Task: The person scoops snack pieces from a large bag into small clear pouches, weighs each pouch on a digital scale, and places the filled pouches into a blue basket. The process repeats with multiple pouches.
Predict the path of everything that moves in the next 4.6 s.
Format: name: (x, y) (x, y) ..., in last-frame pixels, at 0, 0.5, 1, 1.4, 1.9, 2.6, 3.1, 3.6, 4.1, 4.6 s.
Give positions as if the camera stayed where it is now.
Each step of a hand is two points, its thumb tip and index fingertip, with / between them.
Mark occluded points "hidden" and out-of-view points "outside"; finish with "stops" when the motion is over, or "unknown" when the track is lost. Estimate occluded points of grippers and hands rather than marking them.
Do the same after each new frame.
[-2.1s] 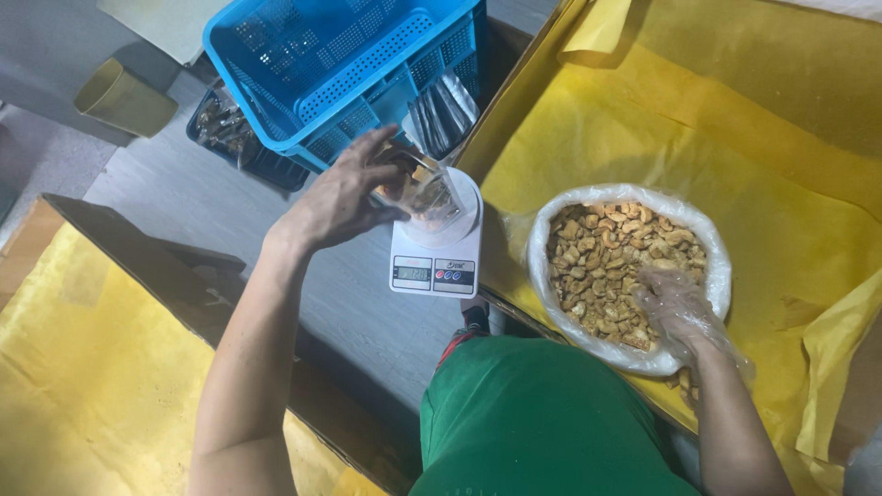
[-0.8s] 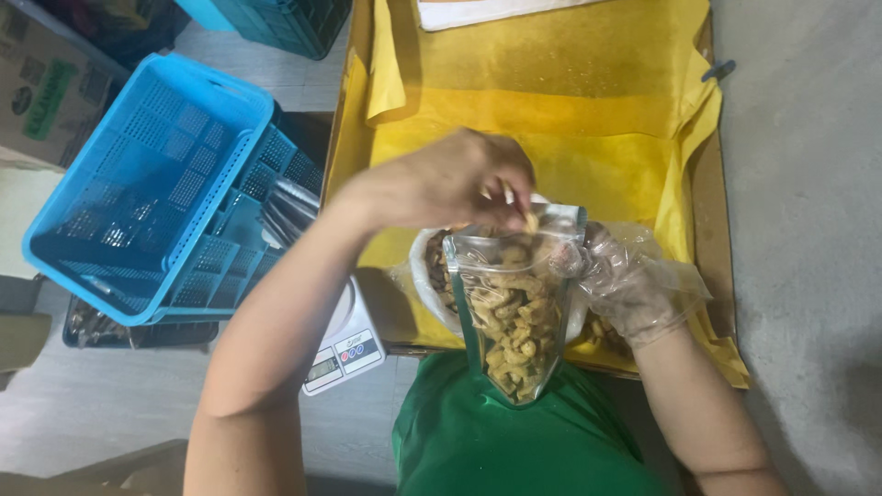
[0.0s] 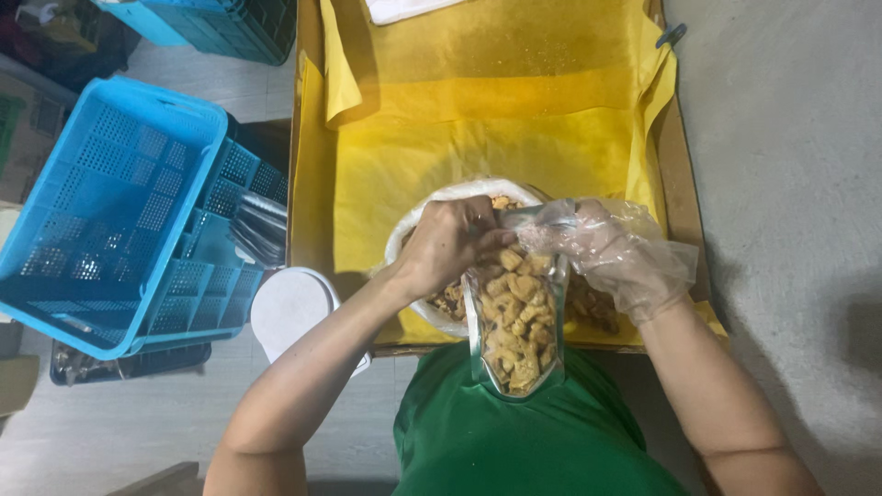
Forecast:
clear zip pouch with silver back: (517, 303) (482, 308) (463, 296) (299, 296) (79, 149) (285, 162) (217, 168) hidden hidden hidden
clear zip pouch with silver back: hidden hidden hidden hidden hidden hidden hidden hidden (330, 208) (482, 178)
left hand: (507, 234)/(491, 243) (491, 227)/(482, 228) (401, 260)/(403, 230) (245, 277)/(273, 248) (79, 164)/(52, 133) (289, 167)/(288, 153) (234, 215)/(240, 218) (270, 260)/(274, 257) (397, 235)/(391, 232) (488, 235)/(494, 233)
right hand: (560, 229)/(543, 229) (548, 197)/(522, 199) (465, 225)/(459, 217) (274, 239)/(278, 233) (89, 124)/(90, 108) (217, 128)/(232, 123) (248, 156)/(258, 155) (302, 205)/(302, 196) (470, 187)/(459, 187) (504, 235)/(505, 239)

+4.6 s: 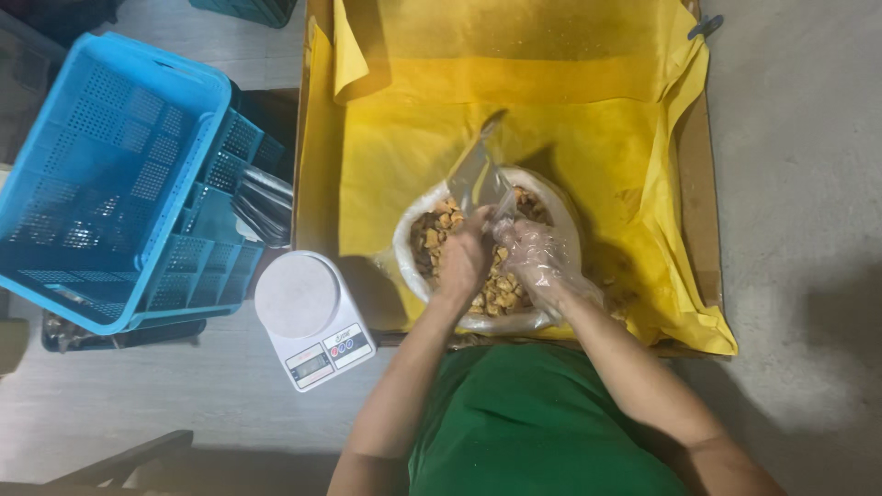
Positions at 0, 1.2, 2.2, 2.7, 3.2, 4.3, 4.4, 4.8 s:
clear zip pouch with silver back: (478, 172) (461, 207) (462, 215) (455, 213) (457, 207) (468, 220) stops
left hand: (482, 229)/(488, 226) (395, 217)/(384, 185) (398, 217)/(393, 185) (404, 206)/(384, 175) (373, 205)/(384, 198) (383, 219)/(390, 208) (384, 220)/(393, 210) (390, 210)/(401, 214)
right hand: (497, 231)/(498, 234) (486, 199)/(483, 180) (507, 217)/(499, 208) (527, 210)/(510, 208) (536, 210)/(517, 203) (556, 206)/(537, 198) (544, 211)/(525, 203) (543, 218)/(533, 203)

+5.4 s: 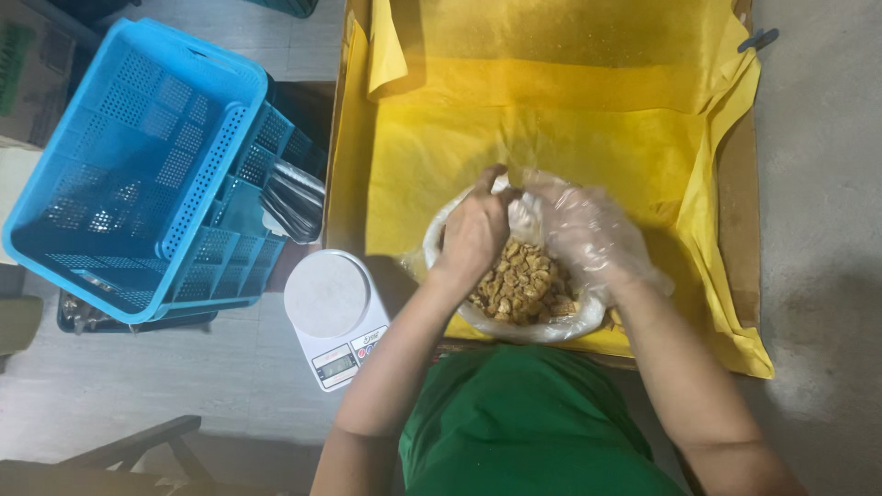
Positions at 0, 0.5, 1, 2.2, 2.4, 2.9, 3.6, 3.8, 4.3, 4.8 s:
clear zip pouch with silver back: (515, 209) (410, 253) (426, 258) (429, 258) (440, 249) (490, 238) (544, 245) (543, 247) (530, 247) (457, 257)
large plastic bag of snack pieces: (518, 265) (518, 253) (515, 252) (521, 245) stops
left hand: (503, 205)/(514, 198) (380, 258)/(398, 233) (396, 264)/(416, 232) (396, 275)/(420, 228) (413, 271)/(432, 220) (543, 257)/(531, 209) (547, 274)/(537, 218) (557, 264)/(545, 218) (526, 268)/(522, 228) (441, 278)/(441, 233)
right hand: (541, 213)/(539, 176) (573, 203)/(574, 194) (576, 191)/(571, 169) (489, 279)/(488, 252) (504, 264)/(502, 239) (617, 229)/(599, 205) (633, 189)/(611, 182) (615, 191)/(601, 182) (586, 200)/(580, 185) (521, 274)/(546, 209)

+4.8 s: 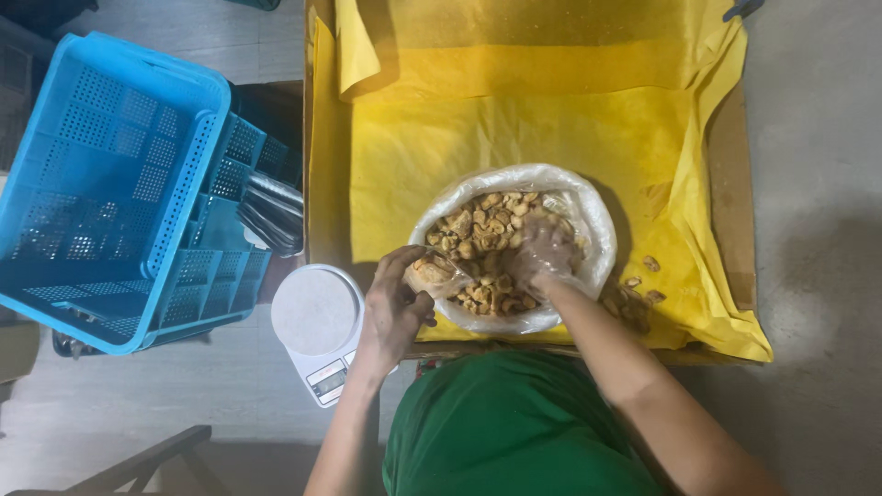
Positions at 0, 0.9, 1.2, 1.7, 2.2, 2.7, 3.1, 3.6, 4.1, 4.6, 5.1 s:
clear zip pouch with silver back: (438, 274) (433, 278) (464, 265) (535, 252) (537, 254) (461, 271) (425, 270) (428, 272) (445, 271) (519, 246) (529, 246)
left hand: (423, 298)/(420, 250) (421, 308)/(419, 251) (452, 296)/(451, 236) (542, 277)/(523, 221) (529, 275)/(532, 235) (444, 294)/(452, 235) (414, 300)/(415, 249) (416, 300)/(413, 249) (432, 300)/(433, 241) (540, 266)/(523, 243) (531, 268)/(524, 222)
right hand: (510, 276)/(532, 208) (527, 286)/(514, 248) (550, 250)/(551, 230) (566, 256)/(573, 225) (605, 213)/(597, 179) (502, 288)/(506, 251) (491, 305)/(472, 255) (501, 297)/(477, 247) (515, 272)/(508, 259) (582, 220)/(574, 194) (576, 225)/(585, 194)

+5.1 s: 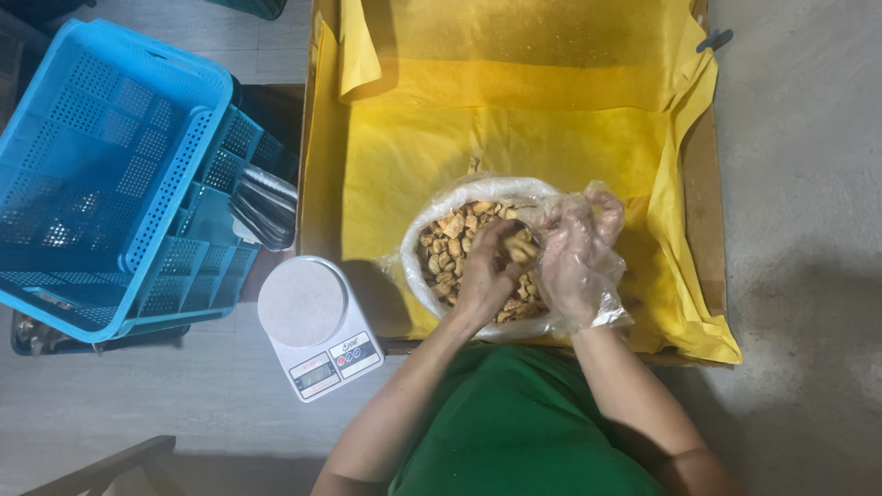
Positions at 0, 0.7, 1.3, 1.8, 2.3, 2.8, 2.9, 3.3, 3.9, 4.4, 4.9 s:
clear zip pouch with silver back: (518, 249) (475, 253) (487, 240) (502, 236) (504, 245) (506, 285) (507, 286) (438, 316) (304, 315) (208, 319) (134, 345)
left hand: (519, 270)/(514, 227) (451, 267)/(467, 224) (471, 264)/(484, 221) (479, 260)/(492, 217) (479, 261)/(508, 225) (491, 280)/(527, 265) (492, 282)/(526, 267) (447, 274)/(476, 274) (334, 265)/(371, 257) (204, 279)/(250, 267) (122, 315)/(188, 292)
right hand: (563, 230)/(572, 201) (516, 275)/(519, 259) (545, 262)/(541, 241) (567, 236)/(565, 202) (534, 278)/(545, 253) (535, 308)/(554, 290) (514, 305)/(542, 293) (456, 331)/(464, 323) (327, 371)/(365, 337) (362, 388)/(377, 367) (372, 398)/(389, 379)

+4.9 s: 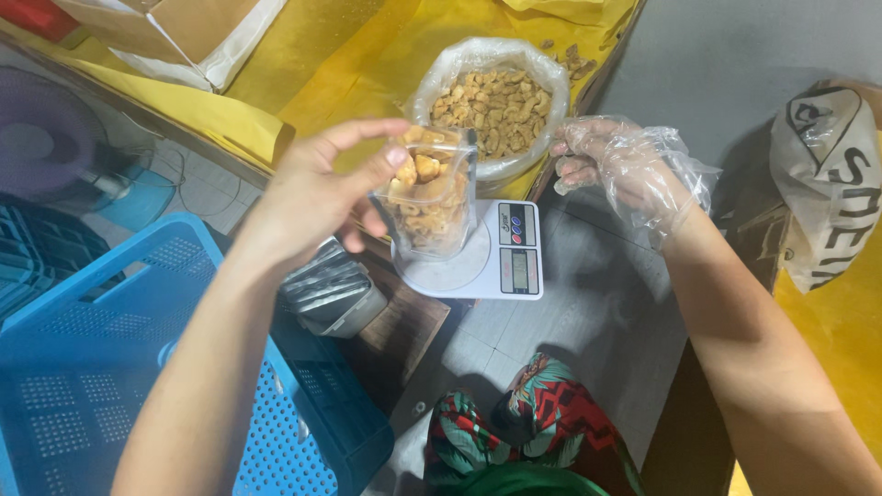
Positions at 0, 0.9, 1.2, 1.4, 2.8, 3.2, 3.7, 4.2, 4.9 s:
clear zip pouch with silver back: (430, 190) (429, 192) (426, 195) (425, 197) (453, 7) outside outside outside outside
left hand: (397, 157)/(404, 134) (346, 121)/(335, 102) (426, 229)/(404, 168) (426, 232)/(399, 212) outside outside outside outside (500, 7)/(487, 28)
right hand: (574, 135)/(560, 133) (572, 130)/(560, 132) (584, 117)/(564, 115) (603, 127)/(564, 111) (496, 53)/(477, 66) (480, 28)/(460, 46) (478, 23)/(459, 43) outside outside/(460, 13)

